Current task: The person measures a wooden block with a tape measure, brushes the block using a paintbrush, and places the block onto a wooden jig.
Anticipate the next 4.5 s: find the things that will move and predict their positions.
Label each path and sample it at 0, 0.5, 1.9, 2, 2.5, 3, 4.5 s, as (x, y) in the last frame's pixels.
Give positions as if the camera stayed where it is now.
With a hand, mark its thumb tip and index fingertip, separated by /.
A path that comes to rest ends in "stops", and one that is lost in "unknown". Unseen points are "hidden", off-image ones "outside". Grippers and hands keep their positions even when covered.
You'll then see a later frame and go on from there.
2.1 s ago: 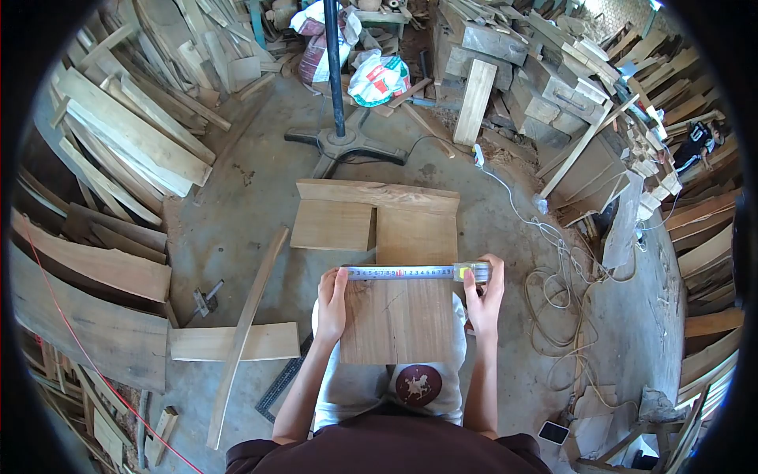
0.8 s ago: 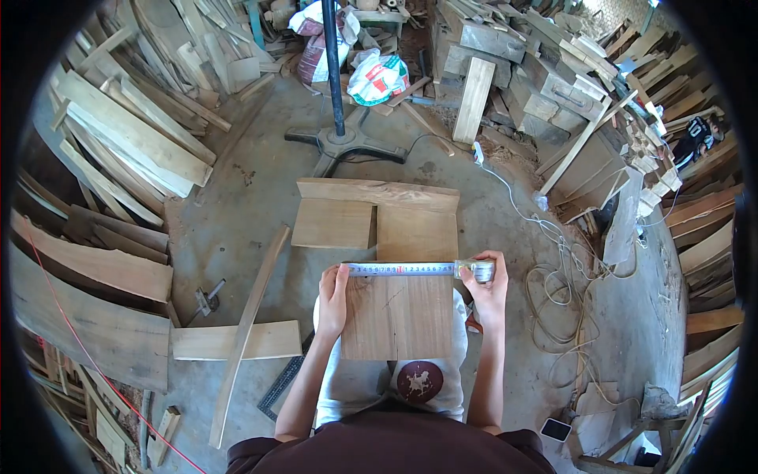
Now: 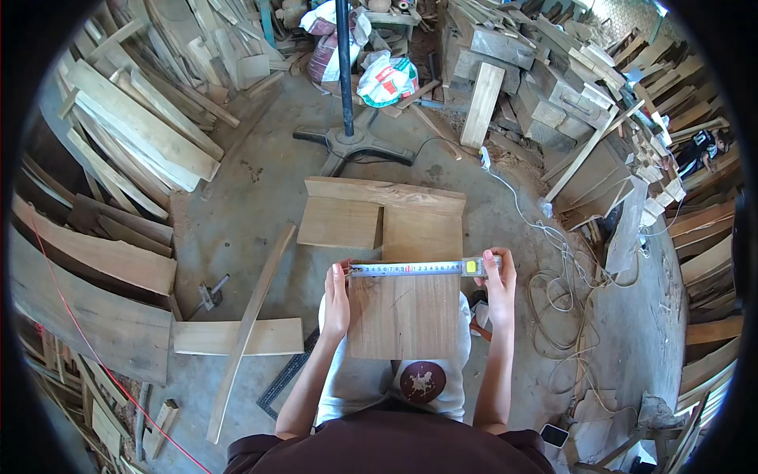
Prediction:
tape measure with yellow button: (480, 267) (501, 249) (426, 323) (428, 327) (487, 285) (481, 269) (478, 265)
left hand: (333, 268)/(348, 263) (385, 373)/(337, 314) (405, 343)/(399, 327) (407, 345)/(401, 334) (345, 282)/(344, 282) (352, 265)/(349, 261) (353, 268)/(349, 265)
right hand: (488, 252)/(486, 255) (510, 236)/(506, 240) (417, 344)/(426, 306) (415, 350)/(428, 309) (468, 286)/(486, 272) (470, 264)/(486, 259) (471, 263)/(484, 256)

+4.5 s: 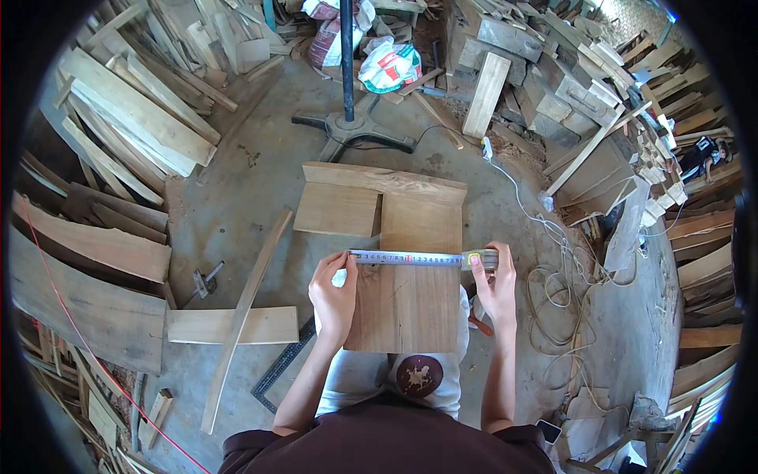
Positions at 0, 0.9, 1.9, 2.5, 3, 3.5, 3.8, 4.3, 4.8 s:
tape measure with yellow button: (481, 260) (471, 265) (482, 267) (478, 266) (476, 265) (488, 263) (491, 263) (385, 216) (379, 215)
left hand: (351, 259)/(346, 255) (351, 261)/(346, 255) (351, 260)/(348, 255) (350, 259)/(346, 254) (348, 258)/(346, 255) (338, 273)/(337, 260) (309, 299)/(317, 292) (328, 317)/(335, 306) (382, 371)/(338, 311)
right hand: (474, 257)/(487, 250) (463, 262)/(478, 252) (475, 264)/(487, 257) (467, 268)/(472, 259) (463, 266)/(470, 257) (478, 263)/(483, 252) (477, 282)/(485, 238) (380, 244)/(377, 197) (374, 231)/(376, 197)

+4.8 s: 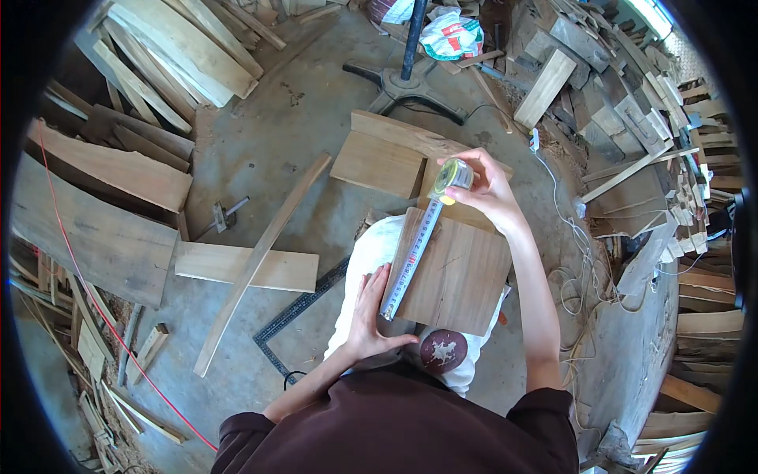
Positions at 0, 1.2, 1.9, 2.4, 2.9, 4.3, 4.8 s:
tape measure with yellow button: (454, 178) (433, 167) stops
left hand: (416, 341)/(385, 270) (406, 326)/(386, 273) (405, 326)/(386, 275) (406, 326)/(385, 275) (409, 333)/(386, 274) unknown
right hand: (446, 193)/(453, 158) (426, 180)/(428, 149) (420, 171)/(424, 149) (421, 171)/(423, 150) (422, 178)/(423, 148) (420, 194)/(425, 146) (421, 197)/(421, 155)

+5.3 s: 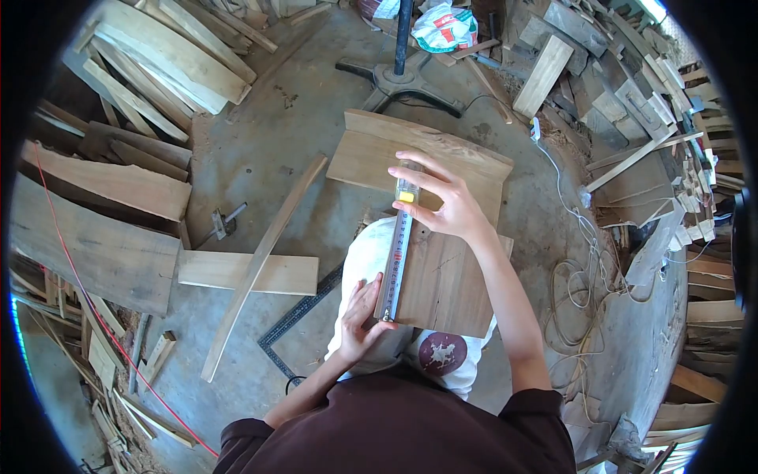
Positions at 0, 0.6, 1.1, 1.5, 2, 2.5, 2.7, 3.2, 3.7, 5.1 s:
right hand: (400, 209)/(395, 173) (407, 206)/(405, 179) (407, 208)/(406, 177) (406, 205)/(405, 176) (407, 195)/(403, 168) (417, 184)/(405, 163) (418, 183)/(405, 163) (403, 211)/(402, 162) (409, 205)/(409, 172) (402, 216)/(405, 164)

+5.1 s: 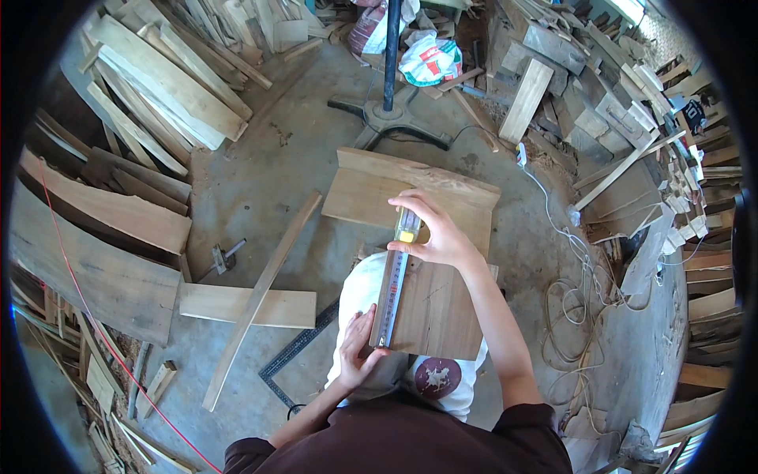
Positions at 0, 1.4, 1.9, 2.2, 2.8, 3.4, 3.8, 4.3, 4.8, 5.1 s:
tape measure with yellow button: (409, 223) (412, 223) (479, 238) (505, 297) (466, 384) (450, 375) (474, 357) (500, 356) (522, 360) (505, 352)
left hand: (393, 354)/(371, 311) (391, 354)/(372, 314) (393, 353)/(373, 312) (389, 344)/(376, 320) (432, 388)/(431, 382) (417, 379)/(413, 378) (397, 379)/(394, 377) (358, 338)/(358, 337) (363, 330)/(358, 328) (373, 336)/(368, 329)
right hand: (391, 251)/(392, 204) (396, 249)/(398, 219) (472, 237)/(482, 213) (500, 301)/(513, 275) (444, 399)/(476, 371) (448, 386)/(453, 361) (473, 364)/(472, 343) (492, 361)/(503, 344) (514, 359)/(523, 349) (498, 352)/(509, 342)

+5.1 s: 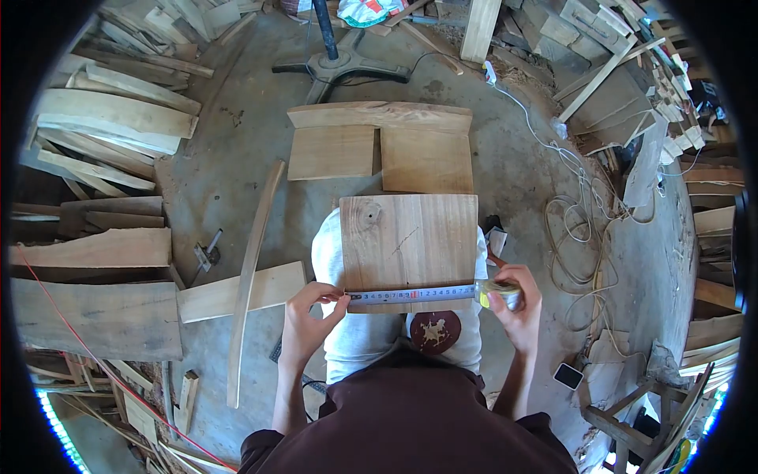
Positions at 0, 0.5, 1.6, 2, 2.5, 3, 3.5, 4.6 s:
tape measure with yellow button: (499, 294) (496, 295) (502, 265) (502, 216) (503, 199) (502, 207) (505, 222) (480, 309)
left hand: (345, 301)/(339, 294) (344, 297)/(339, 291) (340, 269)/(339, 265) (337, 223)/(336, 220) (338, 207)/(336, 207) (337, 212)/(336, 212) (340, 226)/(337, 221) (361, 251)/(343, 236)
right hand: (490, 295)/(502, 281) (485, 290)/(500, 280) (491, 253)/(503, 249) (492, 201)/(503, 204) (492, 184)/(502, 190) (493, 192)/(504, 195) (496, 209)/(507, 210) (483, 295)/(489, 304)

